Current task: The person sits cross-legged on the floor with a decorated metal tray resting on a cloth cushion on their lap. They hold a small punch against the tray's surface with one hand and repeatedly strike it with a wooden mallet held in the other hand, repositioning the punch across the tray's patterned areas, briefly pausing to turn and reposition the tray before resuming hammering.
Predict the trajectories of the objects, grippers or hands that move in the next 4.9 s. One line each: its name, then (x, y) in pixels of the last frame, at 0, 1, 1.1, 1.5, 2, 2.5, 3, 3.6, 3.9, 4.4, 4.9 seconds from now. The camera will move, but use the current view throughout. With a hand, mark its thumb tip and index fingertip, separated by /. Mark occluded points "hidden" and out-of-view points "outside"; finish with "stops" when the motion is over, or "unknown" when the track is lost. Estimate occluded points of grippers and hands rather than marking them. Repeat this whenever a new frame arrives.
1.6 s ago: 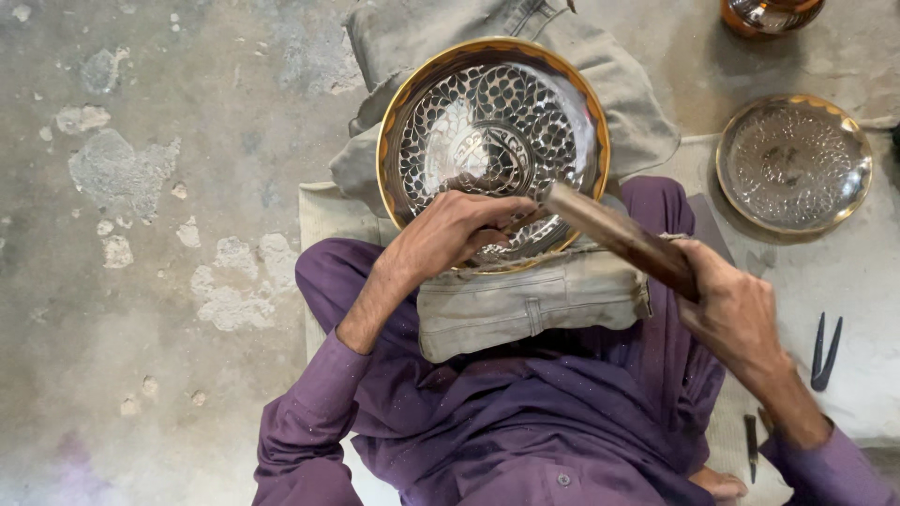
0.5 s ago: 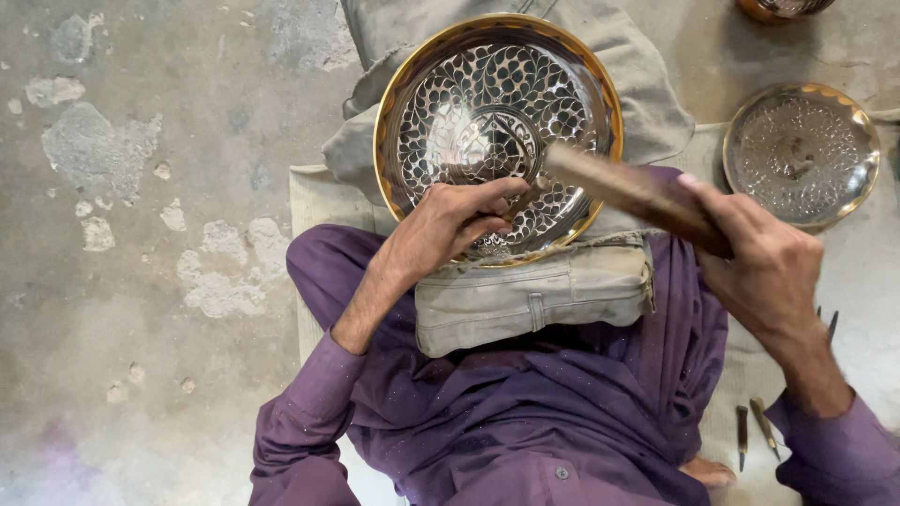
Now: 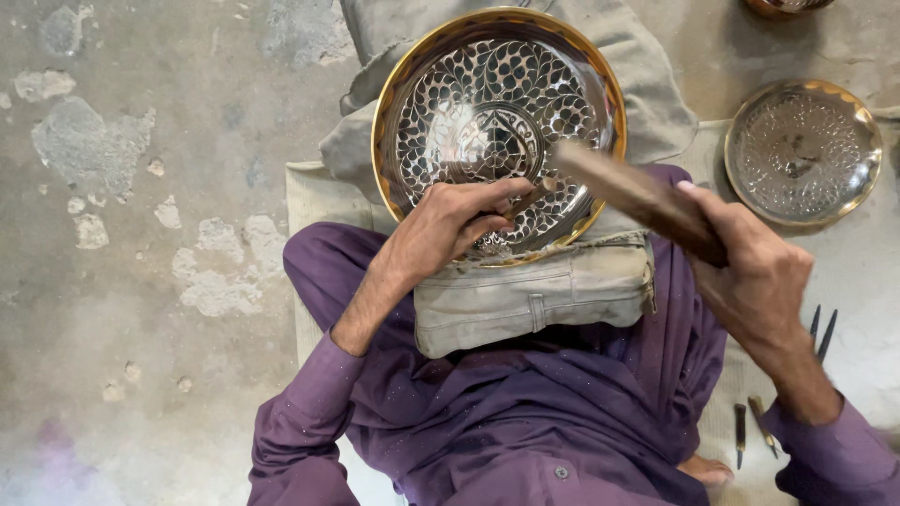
wooden mallet stick: (643, 201) (684, 196) (678, 214) (716, 191) (728, 181) (797, 221) (690, 135) (599, 130) (581, 121) (591, 88) (609, 77)
small engraving punch: (527, 200) (537, 200) (537, 201) (538, 202) (539, 201) (481, 171) (487, 174) stops
left hand: (506, 229)/(528, 179) (513, 224)/(537, 182) (515, 226)/(537, 181) (513, 225)/(538, 184) (514, 223)/(541, 182) (499, 201)/(476, 154) (500, 195)/(482, 154) (500, 196)/(476, 152) (502, 198)/(478, 155) stops
right hand: (683, 235)/(693, 189) (687, 236)/(713, 198) (677, 250)/(689, 209) (684, 248)/(711, 230) (684, 251)/(706, 225) (676, 267)/(687, 244) (716, 208)/(733, 128) (704, 130)/(645, 101) (703, 139)/(648, 83) (706, 145)/(669, 54) (708, 141)/(685, 44)

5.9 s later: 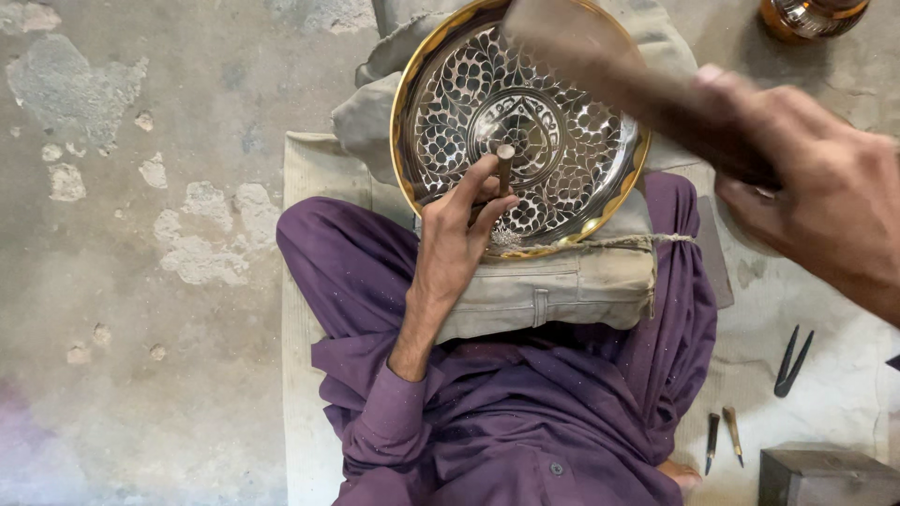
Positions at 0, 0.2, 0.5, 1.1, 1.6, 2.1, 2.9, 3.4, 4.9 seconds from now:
wooden mallet stick: (641, 90) (658, 83) (634, 116) (639, 147) (633, 136) (608, 131) (621, 125) (615, 122) (666, 108)
small engraving punch: (503, 171) (506, 172) (507, 171) (513, 171) (515, 165) (509, 164) (514, 162) (513, 161) (522, 164)
right hand: (724, 175)/(709, 76) (726, 159)/(713, 74) (722, 181)/(710, 90) (707, 177)/(705, 109) (733, 185)/(711, 114) (738, 147)/(687, 96) (726, 173)/(687, 103) (741, 165)/(711, 91) (744, 179)/(735, 88)

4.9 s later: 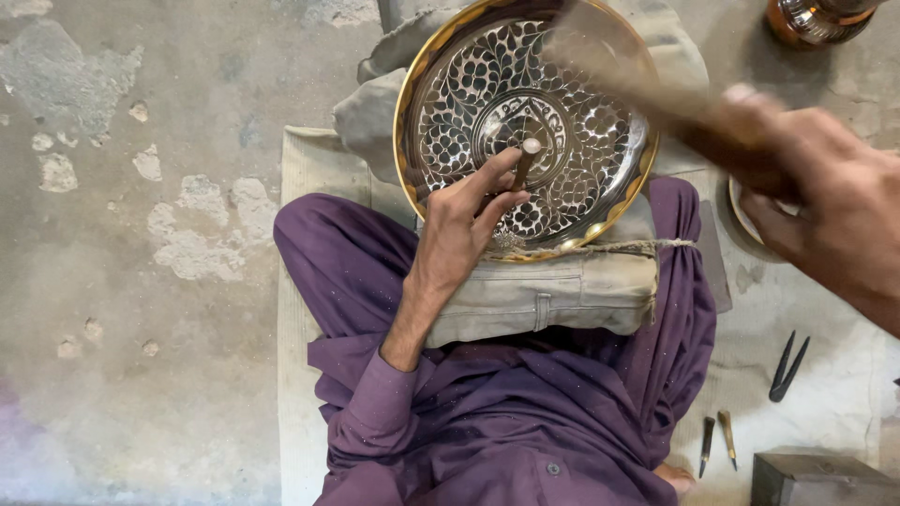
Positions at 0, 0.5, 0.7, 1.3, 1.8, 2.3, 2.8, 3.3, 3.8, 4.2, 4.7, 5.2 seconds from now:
wooden mallet stick: (672, 112) (641, 149) (696, 104) (646, 156) (648, 149) (646, 144) (646, 135) (642, 136) (659, 139) (650, 146) (659, 147) (683, 148)
small engraving punch: (525, 164) (528, 165) (529, 164) (534, 165) (537, 167) (535, 162) (535, 155) (533, 159) (537, 158) (537, 165) (542, 162) (546, 162)
left hand: (521, 197)/(515, 149) (521, 195)/(520, 145) (520, 194)/(521, 146) (523, 191)/(528, 141) (525, 191)/(541, 142) (520, 192)/(529, 142) (525, 186)/(529, 135) (527, 186)/(529, 135) (526, 190)/(531, 140) (525, 191)/(532, 141) (526, 195)/(539, 142) (527, 194)/(542, 145)
right hand: (749, 185)/(743, 94) (739, 189)/(713, 125) (739, 184)/(755, 102) (740, 197)/(730, 132) (756, 183)/(738, 123) (742, 182)/(724, 120) (753, 188)/(724, 125) (750, 177)/(720, 102) (749, 180)/(739, 99) (754, 183)/(729, 119) (750, 183)/(743, 125) (728, 185)/(754, 136)

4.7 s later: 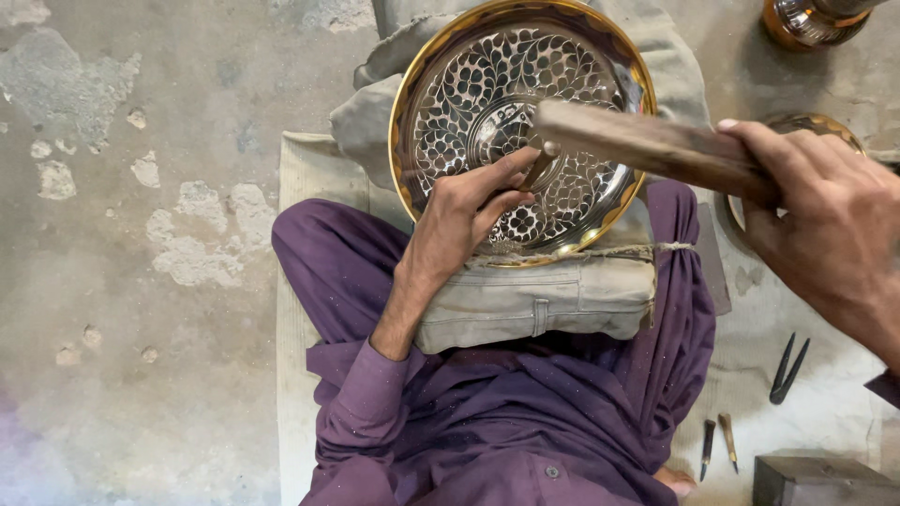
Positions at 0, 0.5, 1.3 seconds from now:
wooden mallet stick: (655, 150) (679, 151) (694, 165)
right hand: (747, 186)/(739, 128) (725, 187)/(750, 139) (726, 212)/(743, 156)

